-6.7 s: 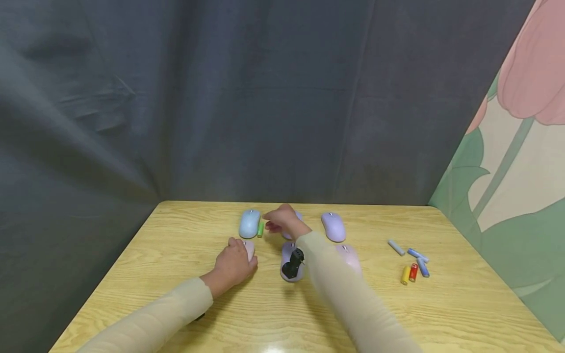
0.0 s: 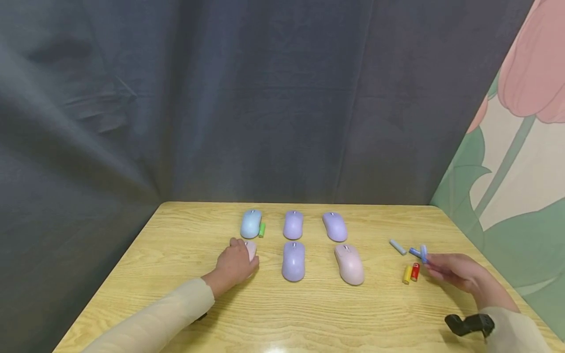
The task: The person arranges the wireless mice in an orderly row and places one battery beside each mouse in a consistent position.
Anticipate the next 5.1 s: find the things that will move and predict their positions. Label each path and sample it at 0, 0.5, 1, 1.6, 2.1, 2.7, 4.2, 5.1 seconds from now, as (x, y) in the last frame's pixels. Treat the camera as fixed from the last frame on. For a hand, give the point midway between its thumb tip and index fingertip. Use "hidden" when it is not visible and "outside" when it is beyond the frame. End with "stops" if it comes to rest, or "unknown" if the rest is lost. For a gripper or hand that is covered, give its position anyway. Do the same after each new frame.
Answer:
blue battery: (424, 254) (414, 245) (395, 236) (371, 230) (350, 222) (330, 221) (308, 231) (306, 232)
right hand: (431, 260) (422, 249) (402, 241) (378, 233) (356, 226) (336, 225) (317, 233) (315, 235)

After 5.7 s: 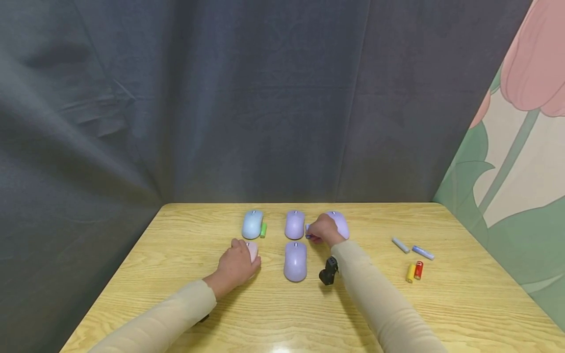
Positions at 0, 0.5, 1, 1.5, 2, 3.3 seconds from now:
right hand: (316, 234) (316, 234) (319, 230) (322, 226) (333, 223) (399, 234)

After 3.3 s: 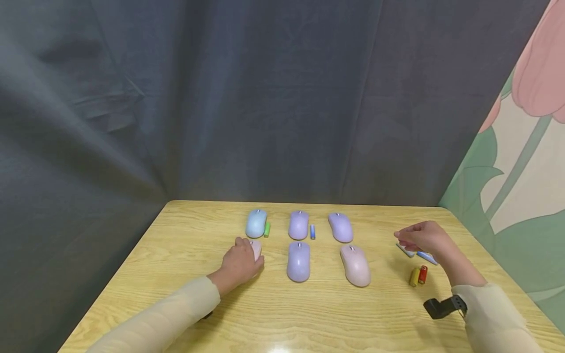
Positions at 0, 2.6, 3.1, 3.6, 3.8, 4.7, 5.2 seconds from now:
red battery: (422, 275) hidden hidden (426, 273) (425, 268) (404, 241) (391, 232)

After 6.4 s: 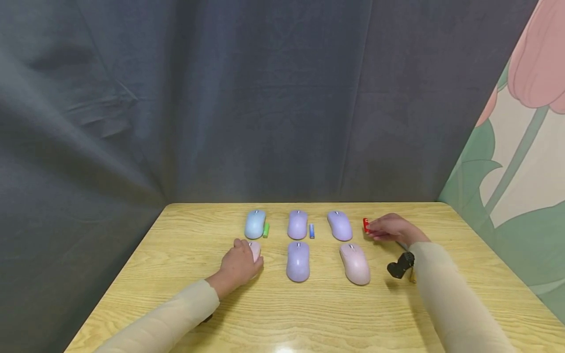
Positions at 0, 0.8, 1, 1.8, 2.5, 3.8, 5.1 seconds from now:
red battery: (366, 226) (359, 229) stops

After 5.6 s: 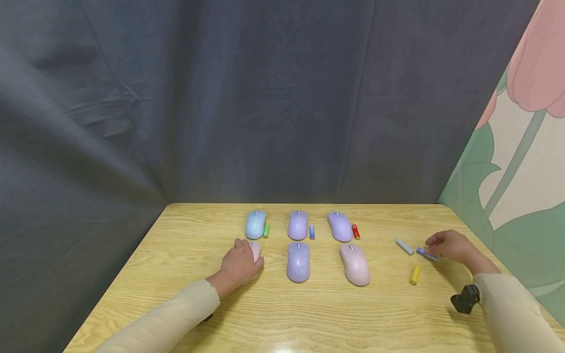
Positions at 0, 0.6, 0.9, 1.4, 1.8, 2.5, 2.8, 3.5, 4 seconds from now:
blue battery: (427, 254) (425, 252) (425, 252) (426, 253) (427, 252) (423, 251) (420, 251) (407, 246) (391, 243)
right hand: (435, 248) (432, 253) (432, 254) (432, 254) (433, 253) (427, 253) (424, 253) (411, 249) (394, 245)

